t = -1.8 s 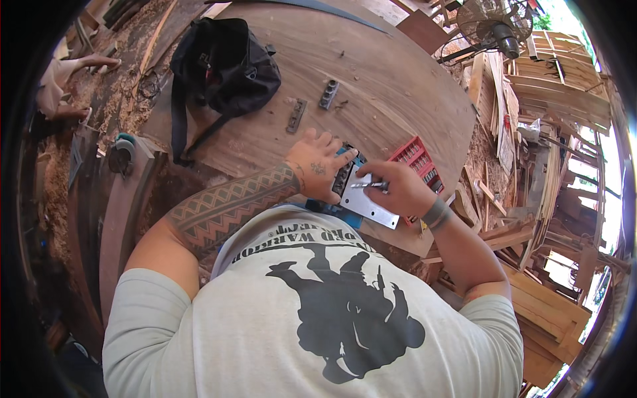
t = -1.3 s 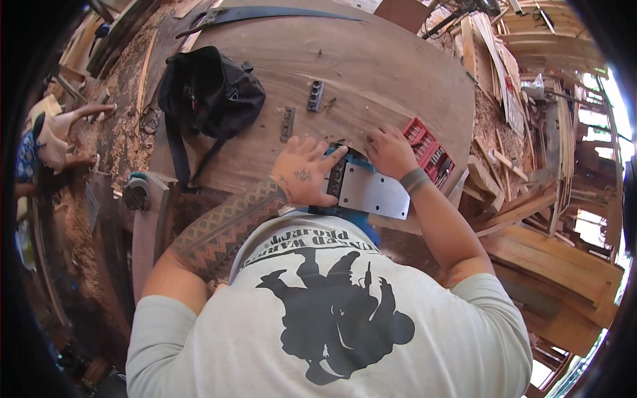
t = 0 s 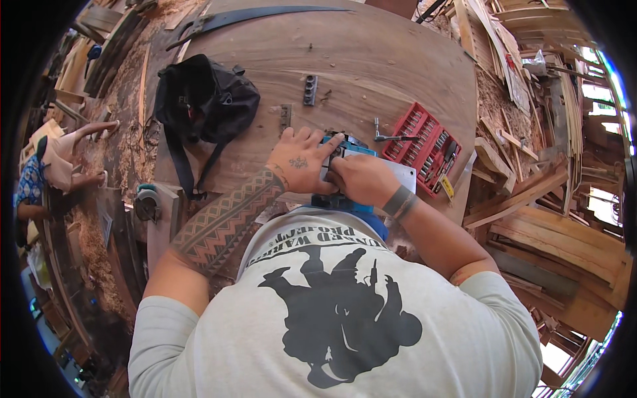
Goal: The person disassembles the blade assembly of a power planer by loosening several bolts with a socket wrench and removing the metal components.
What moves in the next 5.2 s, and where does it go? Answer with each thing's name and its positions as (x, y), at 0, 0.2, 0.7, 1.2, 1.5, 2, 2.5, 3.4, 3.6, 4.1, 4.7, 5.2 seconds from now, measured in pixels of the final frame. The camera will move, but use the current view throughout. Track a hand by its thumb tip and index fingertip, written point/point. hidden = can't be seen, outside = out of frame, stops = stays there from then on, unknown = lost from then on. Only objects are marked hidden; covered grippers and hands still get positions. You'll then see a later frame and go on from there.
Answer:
blue power planer with silver sole: (360, 179) (359, 179) (354, 174) (343, 183) (338, 189) (333, 182) (309, 169) (329, 177) stops
left hand: (330, 187)/(338, 135) (332, 188)/(337, 135) (326, 177)/(335, 128) (319, 190)/(318, 157) (322, 188)/(316, 148) (372, 155)/(375, 140) (380, 194)/(393, 179) (305, 204)/(303, 193) (307, 197)/(313, 180) (310, 204)/(322, 185) stops
right hand: (337, 178)/(343, 172) (337, 179)/(337, 170) (336, 166)/(332, 158) (322, 173)/(320, 168) (325, 174)/(318, 166) (231, 22)/(234, 15) (178, 43)/(181, 34) (326, 150)/(330, 153) (328, 159)/(327, 159) (334, 166)/(335, 162) stops

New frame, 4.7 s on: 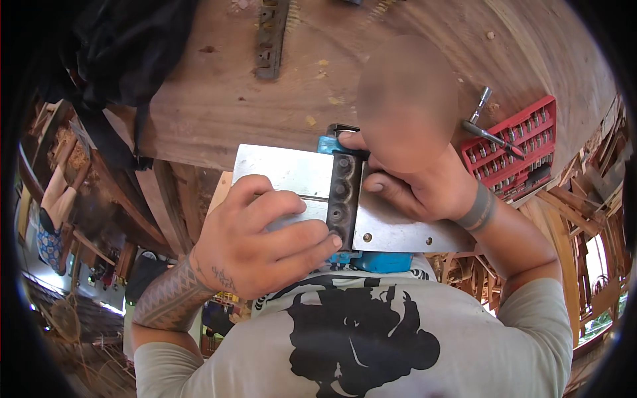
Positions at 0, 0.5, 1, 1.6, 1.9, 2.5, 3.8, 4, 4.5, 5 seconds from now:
right hand: (366, 188)/(379, 170) (363, 188)/(375, 167) (365, 168)/(361, 149) (368, 167)/(364, 145) (366, 169)/(367, 147) (370, 165)/(374, 143) (361, 213)/(350, 204) (357, 219)/(353, 207) (365, 219)/(348, 198) (355, 219)/(352, 202)

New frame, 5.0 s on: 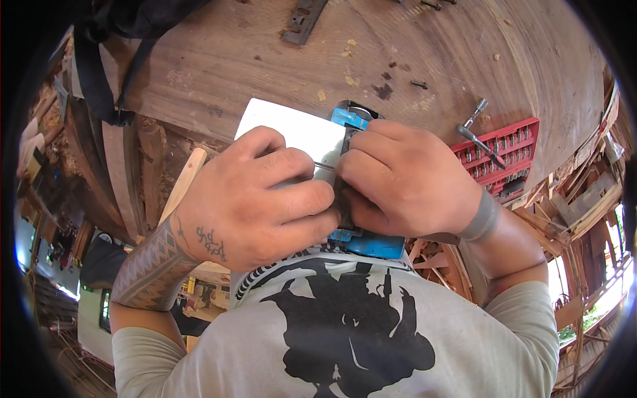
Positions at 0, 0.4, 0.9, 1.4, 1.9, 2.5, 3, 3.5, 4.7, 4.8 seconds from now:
blue power planer with silver sole: (346, 179) (347, 179) (346, 179) (345, 180) (344, 178) (348, 178) (348, 179) (361, 183) (357, 189) (356, 190)
small dark bolt: (419, 85) (419, 85) (419, 85) (419, 85) (419, 85) (419, 85) (419, 85) (419, 85) (406, 80) (408, 87)
left hand: (301, 234)/(324, 217) (301, 234)/(325, 218) (301, 232)/(326, 217) (302, 231)/(326, 216) (302, 231)/(326, 216) (299, 233)/(325, 217) (295, 236)/(325, 217) (303, 236)/(334, 215) (347, 142)/(361, 133) (348, 141)/(362, 132)
right hand: (355, 198)/(360, 178) (363, 195)/(370, 172) (361, 199)/(363, 178) (360, 197)/(360, 176) (360, 195)/(363, 175) (354, 197)/(363, 177) (350, 194)/(364, 178) (431, 88)/(434, 66) (407, 84)/(402, 65) (411, 94)/(406, 75)

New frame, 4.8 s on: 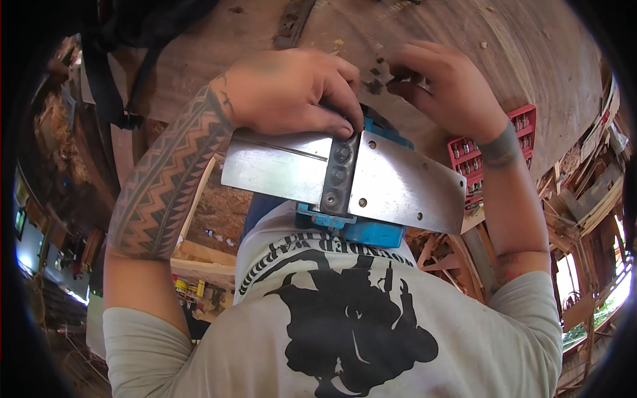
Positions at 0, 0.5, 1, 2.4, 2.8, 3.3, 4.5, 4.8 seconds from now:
small dark bolt: (396, 80) (351, 187) hidden hidden hidden (331, 197) stops
right hand: (400, 87)/(393, 68) (372, 187)/(362, 174) (349, 201)/(344, 195) (348, 210)/(354, 191) (338, 204)/(354, 188) (356, 204)/(345, 185) (348, 199)/(358, 184) (352, 200)/(355, 185)

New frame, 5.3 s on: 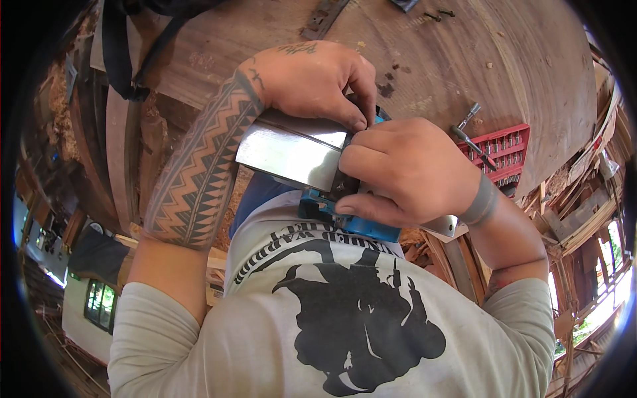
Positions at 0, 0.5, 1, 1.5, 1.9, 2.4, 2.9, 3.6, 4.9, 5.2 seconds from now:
ratchet socket wrench with red-black handle: (470, 144) (470, 144) (470, 144) (470, 144) (470, 144) (470, 144) (470, 144) (470, 144) (401, 166) (400, 153)
right hand: (354, 195)/(367, 173) (359, 191)/(366, 180) (356, 192)/(362, 176) (362, 200)/(374, 167) (364, 199)/(384, 169) (360, 196)/(370, 181) (344, 195)/(364, 181) (390, 150)/(399, 132) (395, 189)/(383, 157) (399, 179)/(379, 149)

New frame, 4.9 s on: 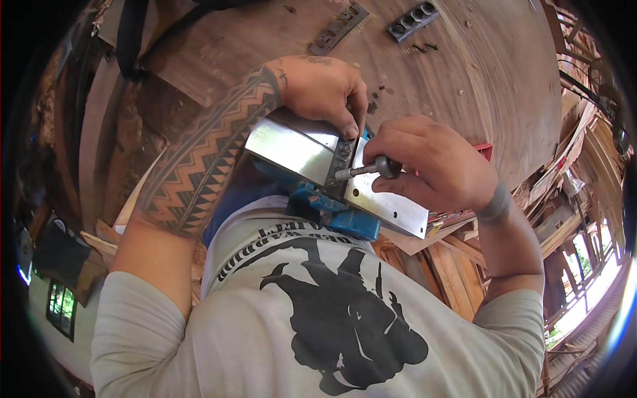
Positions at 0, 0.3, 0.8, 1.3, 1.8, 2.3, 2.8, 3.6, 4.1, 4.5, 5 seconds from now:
ratchet socket wrench with red-black handle: (386, 167) (385, 157) (383, 165) (377, 155) (396, 181) (397, 174) (372, 165) (365, 146) (365, 151) (376, 161) (378, 160)
right hand: (380, 188)/(372, 158) (384, 179)/(369, 152) (390, 171)/(366, 158) (377, 184)/(363, 146) (376, 171)/(356, 148) (391, 151)/(359, 145) (381, 171)/(353, 146) (366, 168)/(363, 140) (365, 181)/(370, 156) (379, 176)/(372, 150) (377, 180)/(373, 157)

